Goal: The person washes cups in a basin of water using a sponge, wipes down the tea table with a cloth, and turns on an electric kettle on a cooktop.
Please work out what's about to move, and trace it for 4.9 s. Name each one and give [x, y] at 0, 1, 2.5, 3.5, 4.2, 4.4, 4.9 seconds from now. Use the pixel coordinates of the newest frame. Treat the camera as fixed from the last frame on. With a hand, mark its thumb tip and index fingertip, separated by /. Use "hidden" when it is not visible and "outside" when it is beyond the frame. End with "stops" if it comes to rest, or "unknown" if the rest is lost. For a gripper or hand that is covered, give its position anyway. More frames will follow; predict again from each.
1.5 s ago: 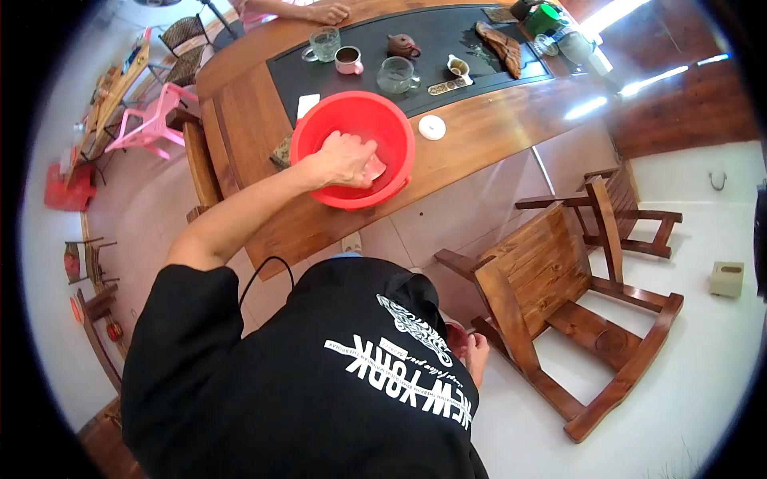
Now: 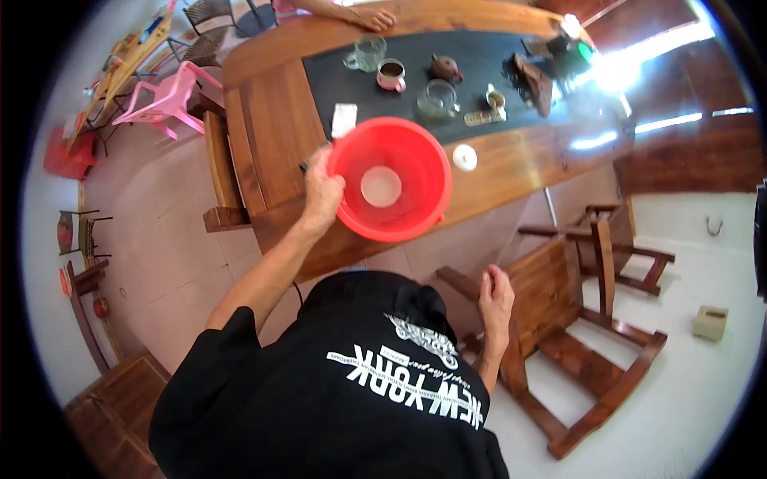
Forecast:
red plastic bucket: [388, 178] [308, 182] stops
small white round lid: [464, 157] [464, 157] [451, 159] hidden [330, 164] stops
pink mug with steel interior: [391, 75] [391, 75] [391, 75] [391, 75] [391, 75] [389, 75] [397, 92]
left hand: [336, 179]/[342, 151] [265, 177]/[267, 155] [255, 157]/[254, 171] [254, 156]/[256, 163] [248, 154]/[254, 172] stops
right hand: [487, 275]/[492, 267] [420, 371]/[396, 352] [452, 158]/[456, 149] [312, 177]/[311, 171] [405, 109]/[408, 96] [390, 91]/[397, 84] [403, 107]/[400, 109]

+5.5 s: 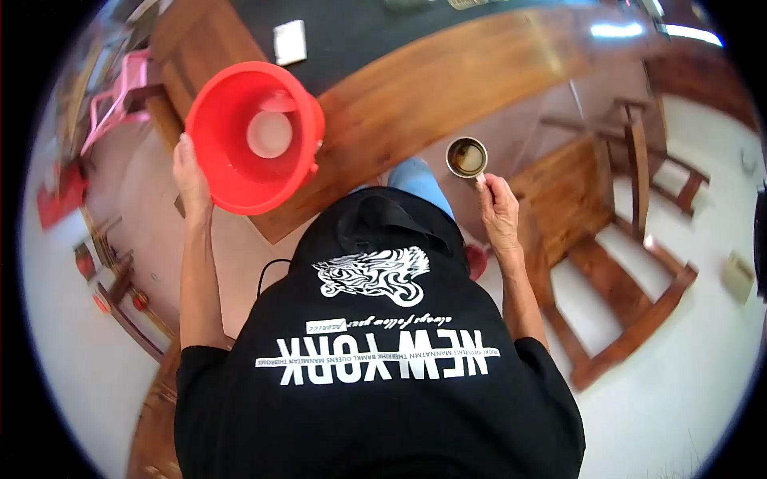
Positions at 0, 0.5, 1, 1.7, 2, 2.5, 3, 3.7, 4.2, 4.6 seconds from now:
red plastic bucket: [254, 138] [249, 135] [246, 131] [257, 130] [260, 129] [252, 138] [261, 130] [274, 131] stops
pink mug with steel interior: [466, 157] [479, 290] [483, 268] [488, 229] [447, 115] [303, 114] [269, 113] [280, 95] stops
left hand: [181, 138]/[197, 130] [187, 134]/[198, 126] [185, 132]/[197, 122] [189, 139]/[198, 130] [195, 151]/[187, 140] [197, 157]/[187, 145] [201, 159]/[191, 147] [206, 167]/[207, 163] [208, 164]/[212, 162] [207, 162]/[214, 161]
right hand: [478, 183]/[481, 178] [481, 295]/[481, 300] [484, 315]/[486, 315] [490, 251]/[486, 253] [436, 177]/[437, 180] [280, 136]/[290, 136] [257, 137]/[243, 126] [474, 2]/[473, 0] outside outside

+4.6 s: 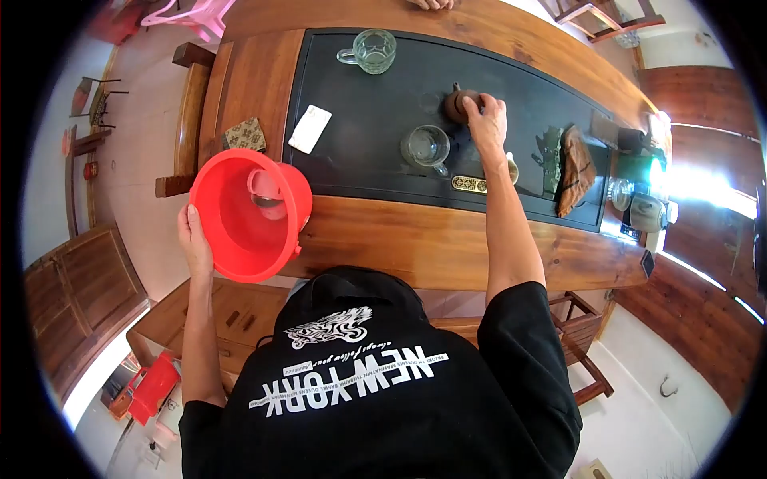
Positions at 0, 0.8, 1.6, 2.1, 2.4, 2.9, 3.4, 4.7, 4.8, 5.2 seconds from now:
brown clay teapot: [461, 105] [463, 105] [412, 80] [424, 86] stops
white rectangular sponge: [309, 128] [309, 128] [309, 128] [302, 135] [315, 149] [355, 165] [366, 93] [354, 162] [353, 165] [359, 176]
patterned glass mug: [373, 51] [373, 51] [373, 51] [373, 51] [373, 51] [373, 51] [371, 51] [353, 136] [352, 140] [349, 145]
left hand: [189, 207]/[196, 199] [187, 207]/[195, 200] [190, 209]/[195, 201] [189, 208]/[195, 199] [189, 208]/[196, 199] [188, 209]/[196, 199] [188, 211]/[193, 202] [183, 216]/[174, 207] [194, 223]/[180, 210] [258, 185]/[255, 182]
right hand: [465, 98]/[481, 94] [453, 104]/[478, 92] [383, 77]/[406, 39] [313, 134]/[293, 125] [320, 164]/[319, 144] [355, 154]/[355, 160] [349, 98]/[353, 78] [346, 167]/[350, 161] [345, 171]/[350, 165] [348, 184]/[356, 155]

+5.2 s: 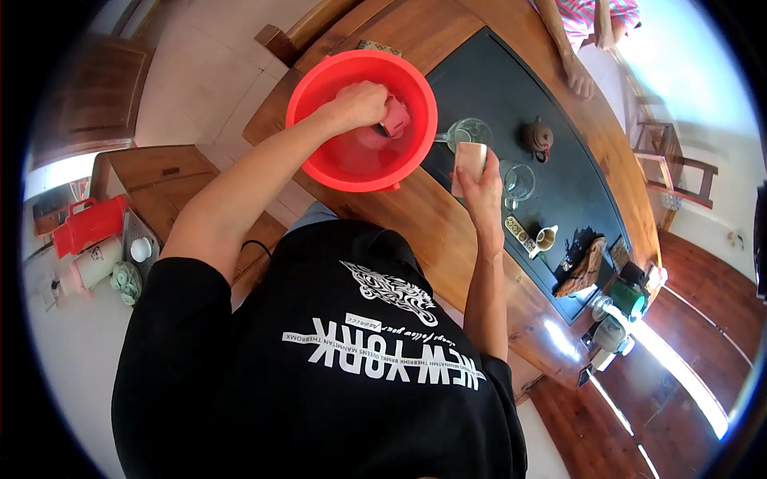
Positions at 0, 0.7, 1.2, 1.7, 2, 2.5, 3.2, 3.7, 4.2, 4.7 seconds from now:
pink mug with steel interior: [391, 116] [372, 124] [353, 141] [363, 144] [365, 155] [353, 157] [357, 157] [362, 141] hidden hidden
white rectangular sponge: [469, 166] [486, 204] [486, 211] [485, 219] [475, 230] [466, 281] [453, 331] [513, 327] [532, 318] [532, 318]
left hand: [382, 107]/[376, 102] [362, 109]/[368, 103] [357, 118]/[364, 113] [358, 126]/[360, 119] [363, 140]/[375, 132] [352, 153]/[365, 136] [354, 157]/[360, 143] [358, 141]/[358, 124] [366, 168]/[364, 139] [363, 172]/[352, 150]
right hand: [464, 166]/[481, 150] [489, 200]/[488, 193] [497, 210]/[492, 207] [498, 221]/[492, 217] [486, 237]/[482, 228] [469, 284]/[478, 280] [454, 337]/[461, 335] [518, 335]/[526, 334] [591, 351]/[589, 350] [613, 348]/[616, 347]

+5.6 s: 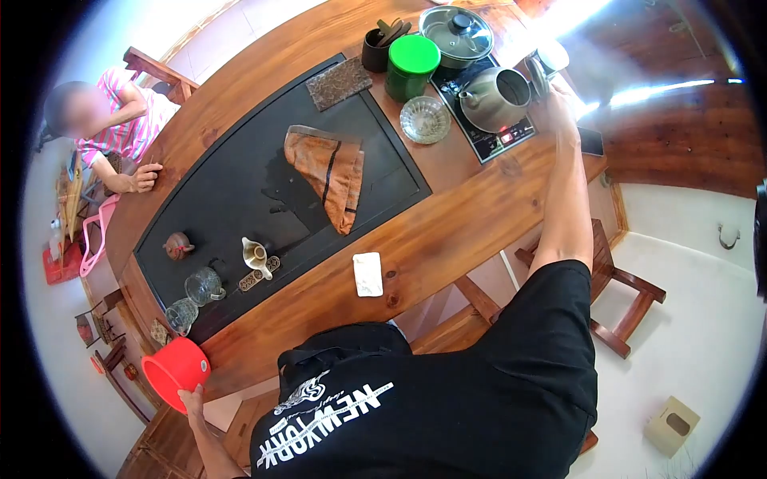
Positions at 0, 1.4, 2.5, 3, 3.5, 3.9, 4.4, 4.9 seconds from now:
hinged kettle lid: [538, 77] [546, 76] [516, 86] stops
right hand: [541, 83]/[533, 83] [543, 90]/[538, 85] [538, 81]/[533, 79] [538, 150]/[537, 149] [511, 161]/[512, 157] [525, 156]/[527, 151] [532, 145]/[543, 130] [522, 139]/[536, 121]

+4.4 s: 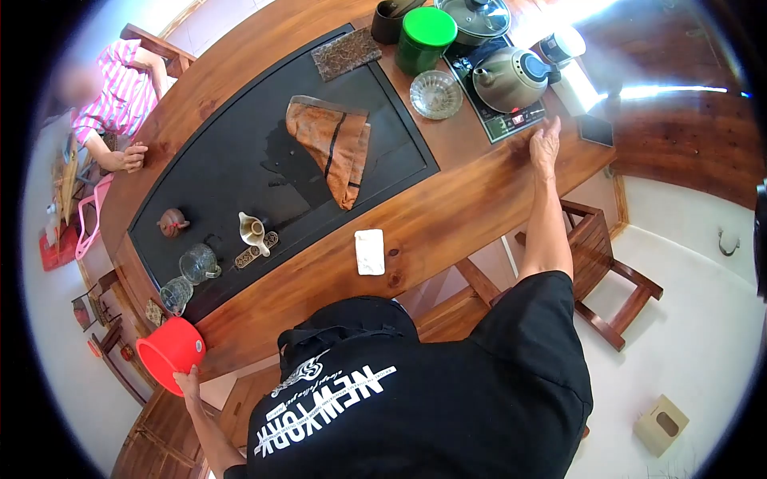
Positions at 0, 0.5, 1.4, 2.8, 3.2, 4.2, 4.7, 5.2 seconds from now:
hinged kettle lid: [532, 66] [532, 66] [532, 66] [552, 61] [543, 63] [533, 68] stops
right hand: [544, 129]/[556, 114] [534, 122]/[549, 105] [539, 126]/[544, 106] [557, 60]/[551, 57] [558, 61]/[552, 60] [535, 131]/[541, 108] stops

